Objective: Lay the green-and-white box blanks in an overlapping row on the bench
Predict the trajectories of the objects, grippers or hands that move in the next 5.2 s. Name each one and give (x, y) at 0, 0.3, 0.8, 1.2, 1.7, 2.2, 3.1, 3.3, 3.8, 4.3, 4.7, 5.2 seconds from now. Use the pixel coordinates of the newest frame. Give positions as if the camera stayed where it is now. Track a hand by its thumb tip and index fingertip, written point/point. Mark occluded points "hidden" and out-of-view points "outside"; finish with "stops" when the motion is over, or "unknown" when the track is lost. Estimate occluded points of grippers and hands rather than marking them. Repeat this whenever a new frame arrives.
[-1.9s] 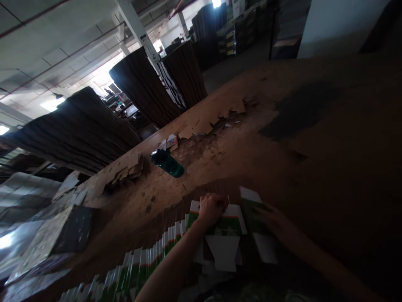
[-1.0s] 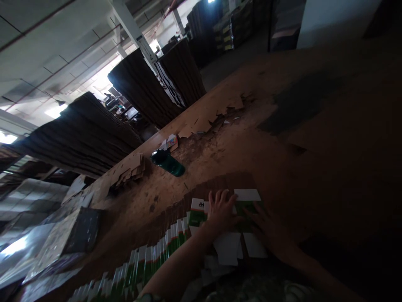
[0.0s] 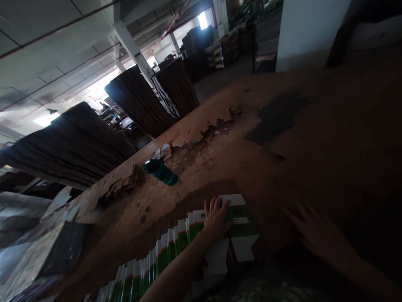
green-and-white box blank: hidden (220, 227) (236, 233) (228, 234) (230, 231) hidden hidden hidden hidden hidden hidden hidden
left hand: (233, 225)/(230, 202) (216, 198)/(217, 192) (216, 209)/(218, 212) (216, 211)/(218, 215) (231, 221)/(225, 202) (214, 206)/(216, 203) (216, 207)/(217, 209) (224, 215)/(219, 200) (222, 205)/(217, 191) (217, 203)/(217, 201) (217, 204)/(218, 203) (230, 210)/(225, 192)
right hand: (292, 231)/(278, 209) (231, 232)/(234, 240) (266, 207)/(261, 204) (240, 239)/(234, 220) (291, 225)/(277, 205) (253, 226)/(257, 230) (240, 231)/(234, 214) (239, 231)/(234, 214) (274, 218)/(262, 202) (277, 201)/(278, 194) (238, 225)/(234, 208) (274, 218)/(263, 204)

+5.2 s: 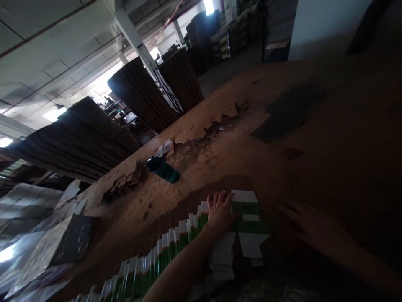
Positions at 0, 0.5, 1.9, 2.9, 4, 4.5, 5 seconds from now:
green-and-white box blank: hidden (227, 221) (239, 222) hidden hidden hidden hidden
left hand: (239, 213)/(233, 194) (224, 193)/(222, 186) (238, 210)/(236, 193) (226, 199)/(227, 201) (239, 203)/(234, 186) (226, 200)/(227, 200) (224, 199)/(226, 202)
right hand: (289, 225)/(276, 209) (244, 229)/(254, 249) unknown

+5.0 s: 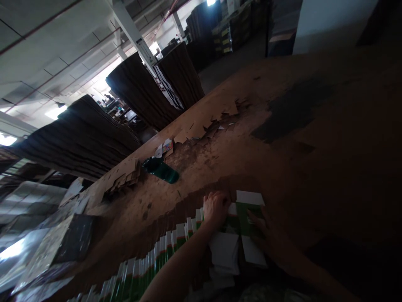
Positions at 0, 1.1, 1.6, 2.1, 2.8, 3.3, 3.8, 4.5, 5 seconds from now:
green-and-white box blank: hidden (244, 214) (230, 212) (241, 229) (244, 228) hidden hidden hidden hidden
green-and-white box blank: hidden hidden hidden hidden hidden (236, 221) (245, 225) (246, 224) hidden
left hand: (227, 200)/(229, 203) (230, 189)/(229, 181) (232, 185)/(233, 189) (229, 201)/(229, 204) (244, 214)/(239, 195) (231, 189)/(228, 185) (232, 199)/(232, 202) (245, 209)/(240, 192) (231, 190)/(231, 187)
right hand: (251, 234)/(247, 213) (256, 229)/(259, 239) unknown

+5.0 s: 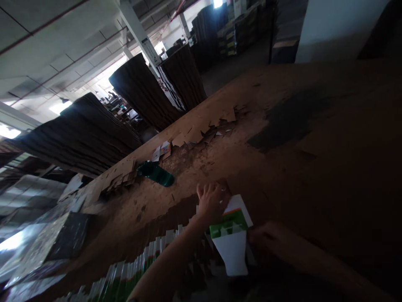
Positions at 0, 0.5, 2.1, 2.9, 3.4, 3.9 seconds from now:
green-and-white box blank: (231, 229) (244, 230) hidden hidden hidden hidden
green-and-white box blank: hidden hidden hidden hidden (237, 225) (243, 232)
left hand: (228, 195)/(227, 192) (230, 204)/(232, 207) (230, 203)/(232, 205) (247, 213)/(243, 196) (235, 193)/(232, 190) (232, 202)/(233, 205)
right hand: (247, 225)/(255, 245) (271, 231)/(260, 215) unknown

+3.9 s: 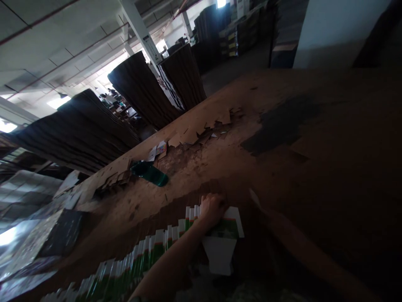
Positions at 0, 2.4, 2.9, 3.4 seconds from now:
green-and-white box blank: hidden hidden (228, 222) (230, 235)
left hand: (225, 203)/(226, 205) (235, 216)/(231, 198) (223, 196)/(219, 187) (219, 206)/(221, 207)

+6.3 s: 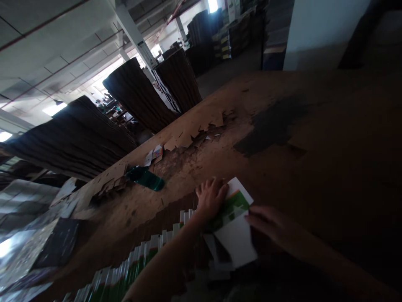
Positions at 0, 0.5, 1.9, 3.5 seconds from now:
green-and-white box blank: (233, 216) (236, 228) hidden hidden
left hand: (227, 190)/(225, 183) (225, 201)/(226, 202) (229, 203)/(229, 203) (228, 202)/(228, 203)
right hand: (248, 217)/(248, 227) (266, 216)/(257, 210) (305, 210)/(298, 199) (298, 208)/(288, 199)

